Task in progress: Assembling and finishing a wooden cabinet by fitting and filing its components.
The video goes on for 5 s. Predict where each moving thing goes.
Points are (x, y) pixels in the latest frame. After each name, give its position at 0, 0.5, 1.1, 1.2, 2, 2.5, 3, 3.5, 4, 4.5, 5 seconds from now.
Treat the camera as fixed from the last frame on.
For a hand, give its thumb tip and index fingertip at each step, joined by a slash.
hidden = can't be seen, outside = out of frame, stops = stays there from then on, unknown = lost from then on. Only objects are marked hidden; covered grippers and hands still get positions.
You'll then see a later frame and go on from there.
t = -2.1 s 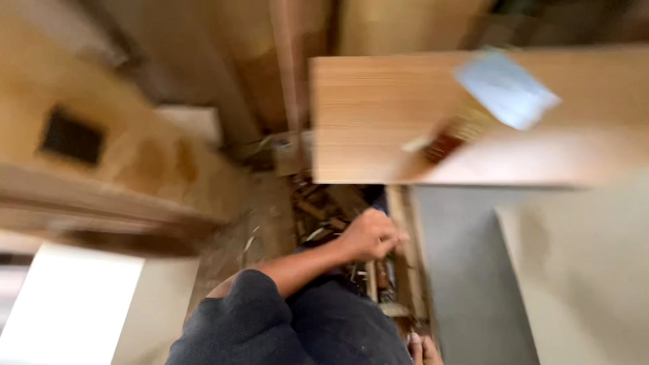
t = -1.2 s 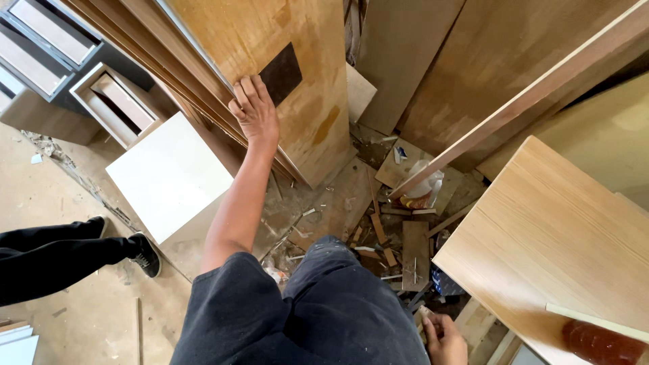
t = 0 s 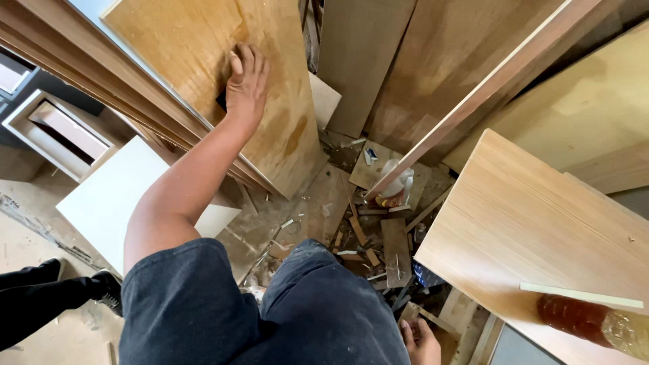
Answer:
square cream laminate piece with dark back: (229, 93) (231, 90) (245, 117) (245, 125) (396, 176) outside outside outside outside outside outside
left hand: (255, 80)/(256, 54) (264, 76)/(259, 47) (278, 133)/(274, 118) (283, 139)/(275, 140) (368, 171)/(363, 172) outside outside outside outside outside outside
right hand: (402, 321)/(405, 332) (400, 325)/(404, 334) (398, 330)/(401, 341) (402, 329)/(404, 337) (423, 347)/(418, 351) outside outside outside outside outside outside

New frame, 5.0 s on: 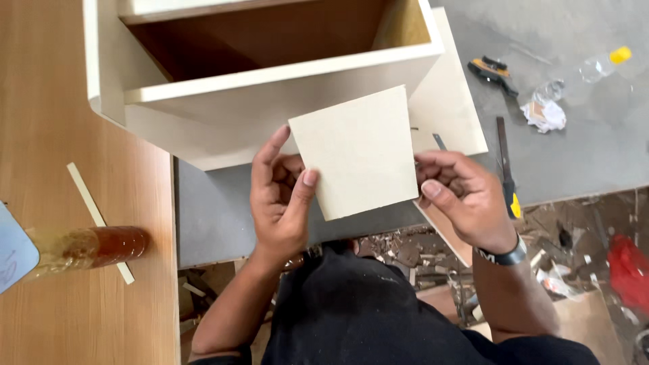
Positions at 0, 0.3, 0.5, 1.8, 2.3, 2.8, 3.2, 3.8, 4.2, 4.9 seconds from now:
square cream laminate piece with dark back: (357, 152) (381, 136) (408, 142) outside (387, 19) (389, 24) (394, 13) (402, 14) (404, 12) (401, 4)
left hand: (308, 169)/(281, 125) (332, 157)/(311, 118) (354, 144)/(347, 106) (344, 30)/(319, 48) (378, 28)/(345, 30) (396, 10)/(375, 31) outside/(389, 15) outside/(397, 16) (421, 6)/(392, 15) outside
right hand: (428, 180)/(422, 148) (439, 176)/(434, 156) (470, 146)/(464, 118) outside outside outside outside outside outside outside

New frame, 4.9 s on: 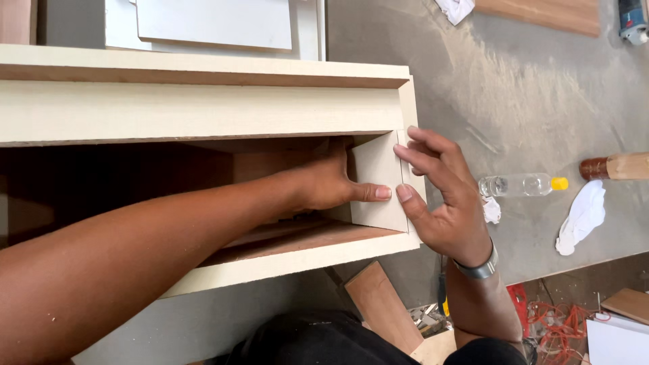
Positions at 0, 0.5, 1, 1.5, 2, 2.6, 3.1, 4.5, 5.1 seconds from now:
square cream laminate piece with dark back: (376, 182) (385, 184) (381, 186) (384, 187) (404, 191) (385, 194) (425, 198) (429, 207) hidden
left hand: (410, 192)/(364, 141) (416, 193)/(375, 147) (407, 193)/(372, 154) (391, 197)/(355, 162) (481, 187)/(398, 162) (411, 166)/(402, 168) (516, 172)/(427, 198) (534, 275)/(404, 213) (464, 273)/(401, 250)
right hand: (401, 183)/(399, 145) (401, 177)/(396, 155) (400, 176)/(393, 161) (396, 183)/(391, 151) (441, 182)/(412, 136) (430, 186)/(416, 140) (432, 190)/(420, 143) (432, 191)/(417, 142) (396, 204)/(392, 173)

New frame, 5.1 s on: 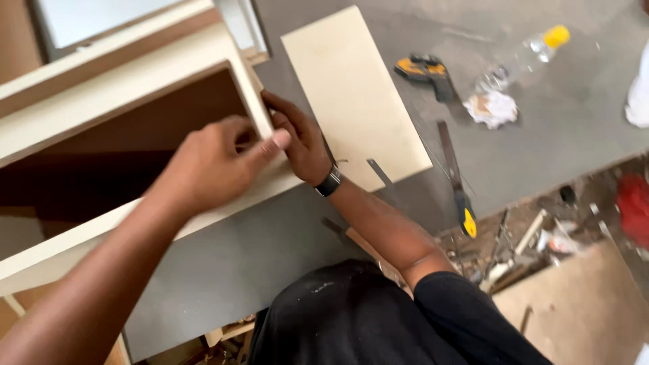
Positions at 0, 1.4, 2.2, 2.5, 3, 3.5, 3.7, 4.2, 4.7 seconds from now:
crumpled white rag: (492, 108) (394, 59) (218, 120) (232, 115) (206, 93) (185, 80) (183, 98) (234, 131) (207, 115)
left hand: (294, 145)/(266, 152) (194, 159)/(184, 111) (222, 140)/(213, 140) (235, 123)/(248, 128) (214, 109)/(219, 129) (183, 88)/(203, 99) (189, 108)/(205, 120) (243, 137)/(239, 159) (212, 123)/(221, 143)
right hand: (282, 119)/(271, 93) (423, 61)/(442, 11) (277, 87)/(269, 92) (275, 90)/(265, 90) (257, 82)/(249, 76) (246, 83)/(238, 77) (254, 87)/(247, 82) (271, 95)/(265, 88) (274, 97)/(266, 90)

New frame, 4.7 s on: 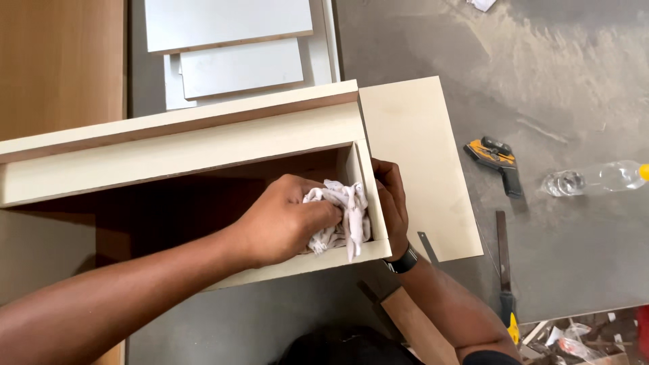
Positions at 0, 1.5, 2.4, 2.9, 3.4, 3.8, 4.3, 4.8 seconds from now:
crumpled white rag: (339, 216) (355, 265) (538, 262) (540, 274) (543, 289) stops
left hand: (333, 217)/(331, 235) (313, 272)/(338, 235) (229, 362)/(221, 345) (213, 267)/(185, 259) (206, 282)/(191, 264) (54, 357)/(15, 363) (2, 343)/outside (3, 319)/(13, 300)
right hand: (378, 183)/(371, 172) (379, 184)/(369, 176) (505, 265)/(526, 264) unknown

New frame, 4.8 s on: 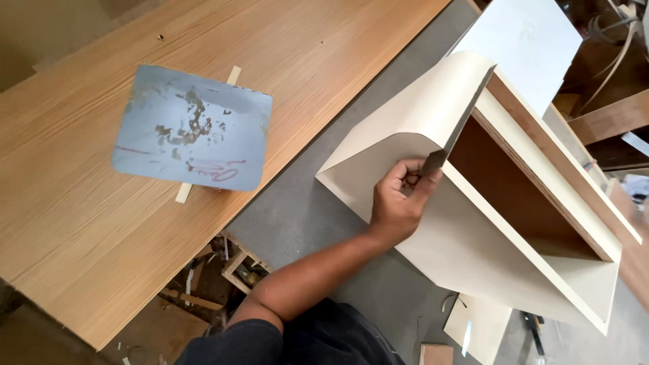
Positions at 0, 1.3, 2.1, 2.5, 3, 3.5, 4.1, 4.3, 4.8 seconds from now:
flat file with black and yellow handle: hidden (526, 298) (522, 334) (473, 345) outside (590, 349) (591, 361) (524, 334) (505, 262)
left hand: (436, 176)/(433, 166) (435, 179)/(441, 148) (444, 169)/(442, 142) (466, 180)/(470, 159) (475, 190)/(474, 161) (466, 185)/(461, 151) (452, 200)/(442, 146) (439, 195)/(431, 148) (410, 232)/(398, 208)

